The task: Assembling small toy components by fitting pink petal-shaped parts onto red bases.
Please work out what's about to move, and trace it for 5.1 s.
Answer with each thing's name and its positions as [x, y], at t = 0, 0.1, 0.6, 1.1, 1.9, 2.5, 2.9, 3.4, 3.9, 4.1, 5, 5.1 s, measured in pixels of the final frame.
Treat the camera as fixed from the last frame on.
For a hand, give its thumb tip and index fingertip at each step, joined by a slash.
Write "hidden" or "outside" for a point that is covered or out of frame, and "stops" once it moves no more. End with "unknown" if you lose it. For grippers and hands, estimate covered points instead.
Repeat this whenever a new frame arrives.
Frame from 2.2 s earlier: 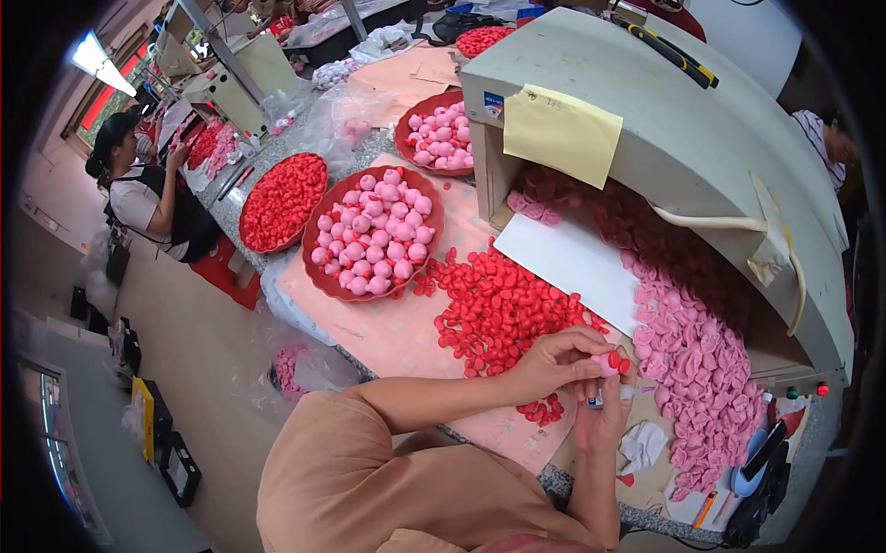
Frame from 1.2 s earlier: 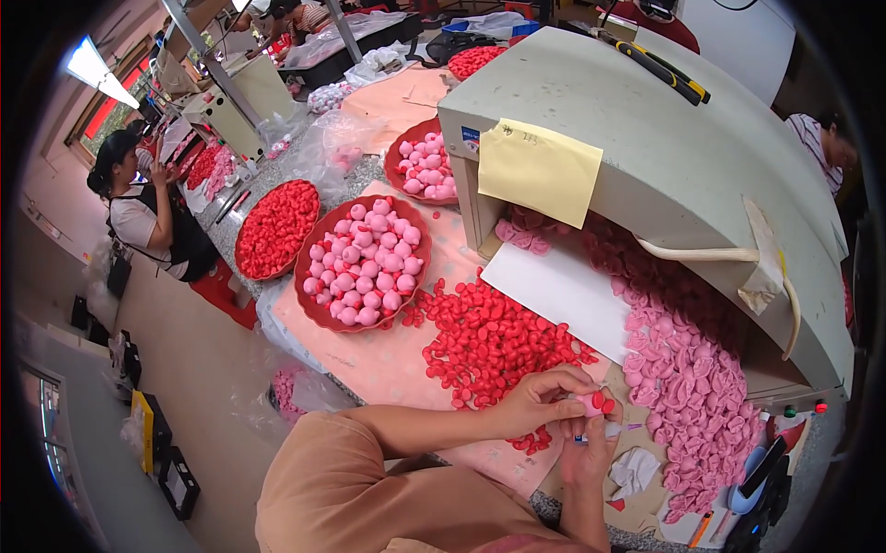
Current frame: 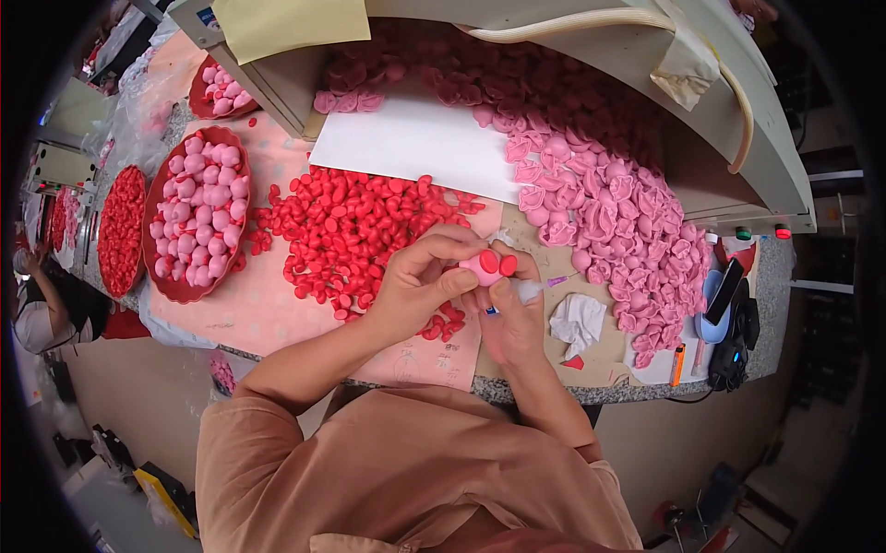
round pink toy with red feet: [487, 267] [487, 266] [485, 253] [475, 235] [488, 233] [485, 236] [485, 241] [484, 240] [480, 237] [479, 240] [336, 173] [296, 173]
small glue bottle with purple nozzle: [519, 293] [519, 292] [515, 283] [513, 275] [518, 274] [515, 278] [517, 279] [511, 278] [511, 278] [511, 280] [537, 284] [542, 287]
left hand: [468, 278]/[476, 254] [468, 277]/[476, 253] [468, 268]/[477, 237] [471, 253]/[474, 217] [468, 243]/[481, 208] [467, 245]/[480, 212] [459, 234]/[478, 219] [460, 233]/[480, 222] [457, 232]/[480, 220] [459, 236]/[481, 225] [309, 174]/[353, 170] [270, 179]/[310, 167]
right hand: [502, 282]/[495, 245] [504, 282]/[495, 244] [503, 272]/[490, 239] [495, 247]/[491, 217] [482, 253]/[498, 222] [478, 260]/[497, 230] [478, 259]/[499, 229] [472, 260]/[493, 226] [473, 259]/[491, 229] [476, 260]/[494, 231] [544, 249]/[519, 229] [554, 254]/[523, 230]

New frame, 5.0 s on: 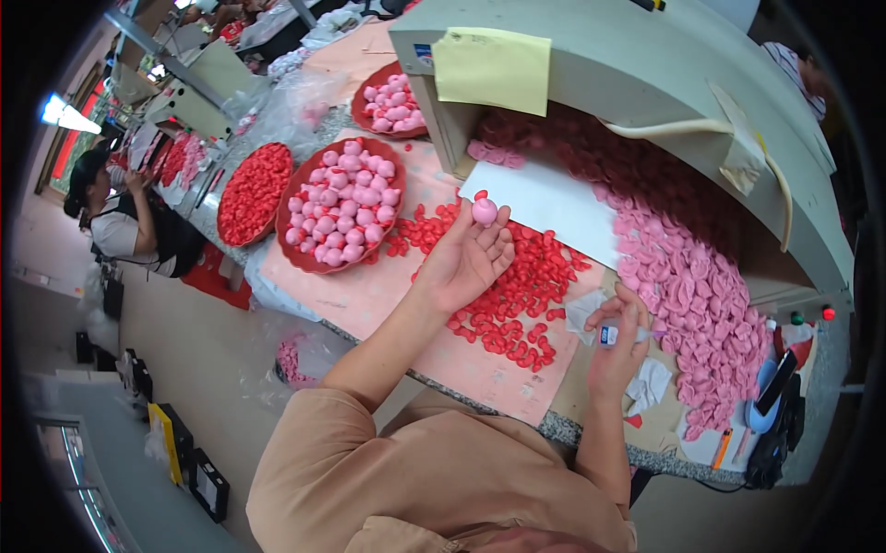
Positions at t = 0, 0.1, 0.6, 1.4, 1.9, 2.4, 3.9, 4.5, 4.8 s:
round pink toy with red feet: [485, 209] [451, 200] hidden hidden hidden hidden hidden hidden hidden
small glue bottle with purple nozzle: [623, 336] [626, 339] [638, 353] [637, 353] [642, 369] [603, 340] [602, 319] [622, 321] [610, 324]
small red base piece: hidden hidden hidden hidden hidden hidden [566, 304] [592, 302] [581, 304]
left hand: [464, 203]/[498, 211] [428, 197]/[462, 199] [425, 464]/[482, 452] [633, 209]/[634, 187] [630, 222]/[639, 210] [613, 219]/[619, 214] [565, 305]/[570, 298] [566, 289]/[575, 286] [563, 287]/[563, 282]
right hand: [634, 307]/[617, 289] [641, 311]/[619, 290] [653, 327]/[636, 308] [642, 330]/[633, 316] [643, 349]/[638, 329] [584, 327]/[601, 316] [573, 314]/[576, 301] [594, 314]/[591, 301] [582, 313]/[579, 298]

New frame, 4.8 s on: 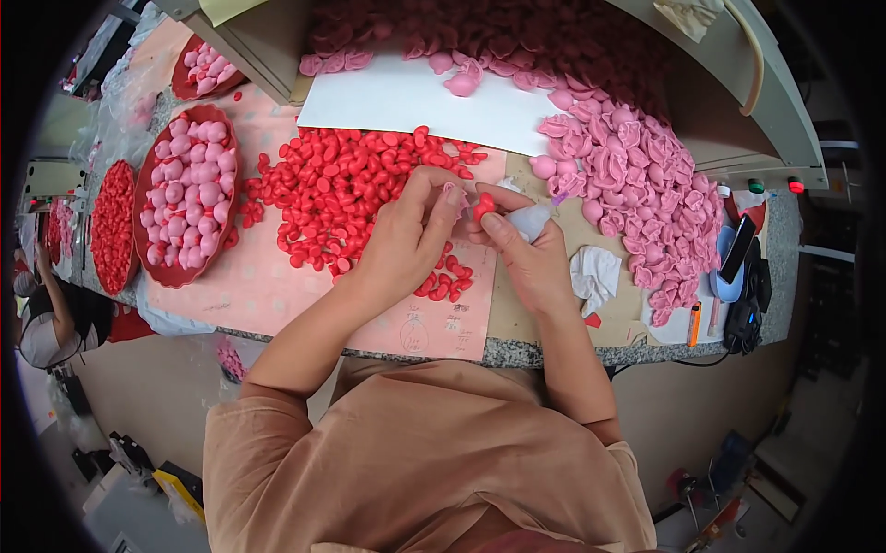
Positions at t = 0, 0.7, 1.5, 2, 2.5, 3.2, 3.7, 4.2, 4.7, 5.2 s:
small glue bottle with purple nozzle: [529, 221] [506, 228] [491, 226] [519, 226] [479, 205] [466, 201] [469, 199] [482, 207] [490, 213] hidden
pink petal-shaped shell: [454, 198] [464, 211] [474, 210] [480, 210] [457, 200] [426, 188] [420, 182] [418, 184] [426, 188] [481, 206]
small red base piece: [485, 206] [478, 216] [469, 220] [493, 217] [447, 192] [440, 192] [438, 190] [443, 195] [451, 199] hidden
left hand: [453, 193]/[452, 186] [462, 214]/[469, 202] [444, 211]/[459, 204] [468, 208]/[491, 200] [421, 177]/[437, 168] [418, 180]/[429, 167] [410, 177]/[427, 167] [408, 179]/[421, 163] [419, 179]/[432, 165] [471, 211]/[487, 183]
right hand: [489, 217]/[480, 199] [475, 228]/[467, 209] [461, 236]/[457, 229] [485, 226]/[478, 214] [462, 218]/[454, 206] [447, 221]/[448, 200] [449, 221]/[443, 211] [459, 232]/[459, 224] [468, 233]/[460, 225] [497, 223]/[484, 215]

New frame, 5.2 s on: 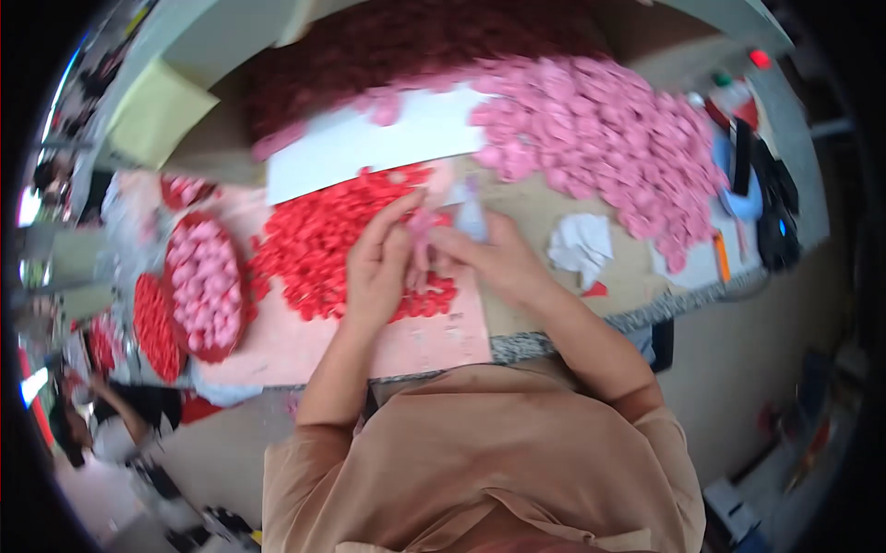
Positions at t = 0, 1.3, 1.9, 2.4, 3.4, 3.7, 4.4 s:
small glue bottle with purple nozzle: hidden [506, 198] [486, 211] stops
left hand: [410, 235]/[418, 201] [382, 219]/[416, 200] stops
right hand: [438, 235]/[429, 231] [509, 200]/[515, 188] [475, 219]/[490, 199] [471, 223]/[488, 200] [469, 224]/[489, 198] [470, 223]/[489, 199] [464, 227]/[487, 204]

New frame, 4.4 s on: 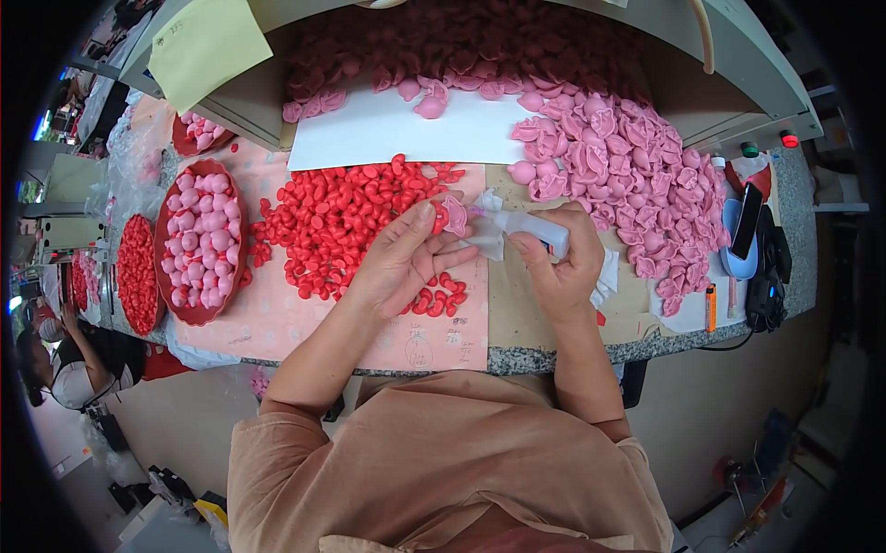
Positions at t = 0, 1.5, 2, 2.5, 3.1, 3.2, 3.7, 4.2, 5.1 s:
small glue bottle with purple nozzle: [532, 231] [542, 227] [539, 226] [535, 233] [535, 233] [534, 228] [555, 219] [533, 232] [549, 222]
pink petal-shaped shell: [454, 214] [451, 198] [451, 198] [450, 197] [449, 194] [449, 193] [448, 208] [453, 216] [454, 215]
left hand: [426, 206]/[456, 198] [439, 220]/[444, 174] [440, 220]/[443, 173] [439, 221]/[442, 173] [437, 218]/[441, 174] [434, 214]/[441, 173] [417, 201]/[452, 183] [425, 205]/[456, 189] [422, 204]/[458, 190]
right hand: [510, 237]/[536, 220] [518, 231]/[544, 217] [509, 235]/[542, 217] [506, 239]/[537, 220] [511, 236]/[537, 220] [517, 233]/[540, 218] [561, 217]/[556, 209] [519, 237]/[535, 220] [539, 225]/[549, 213]

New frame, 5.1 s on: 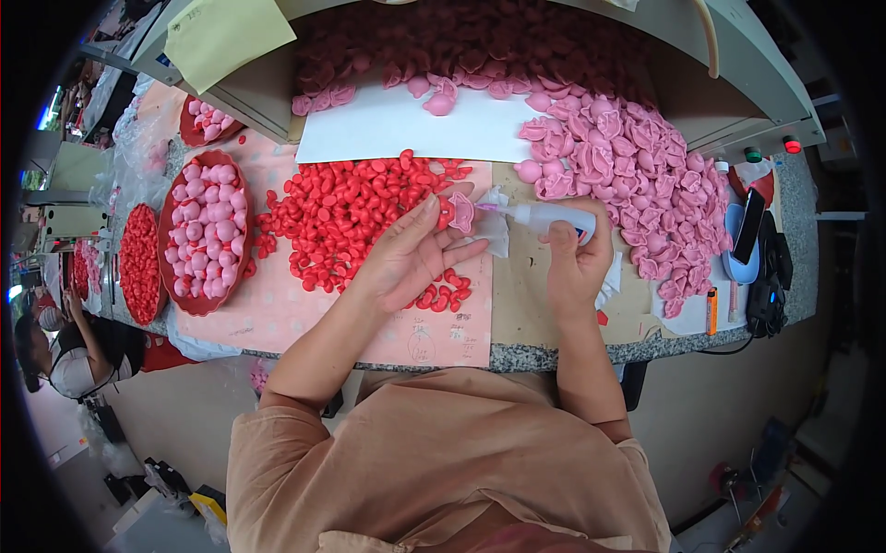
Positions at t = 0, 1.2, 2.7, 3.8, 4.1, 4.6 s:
small glue bottle with purple nozzle: [555, 220] [549, 220] [571, 207] [573, 241] [569, 247] [559, 244]
pink petal-shaped shell: [461, 212] [453, 205] [447, 197] [450, 198] [465, 209] [478, 219]
small red base piece: [444, 212] [436, 205] [430, 201] [432, 199] [449, 213] [460, 220]
left hand: [430, 199]/[465, 187] [420, 194]/[460, 183] [413, 186]/[450, 180] [413, 190]/[449, 190] [432, 204]/[456, 200] [445, 211]/[465, 213]
right hand: [546, 223]/[555, 211] [538, 221]/[550, 214] [566, 213]/[570, 206] [545, 242]/[548, 228] [553, 241]/[559, 217] [548, 243]/[556, 214]

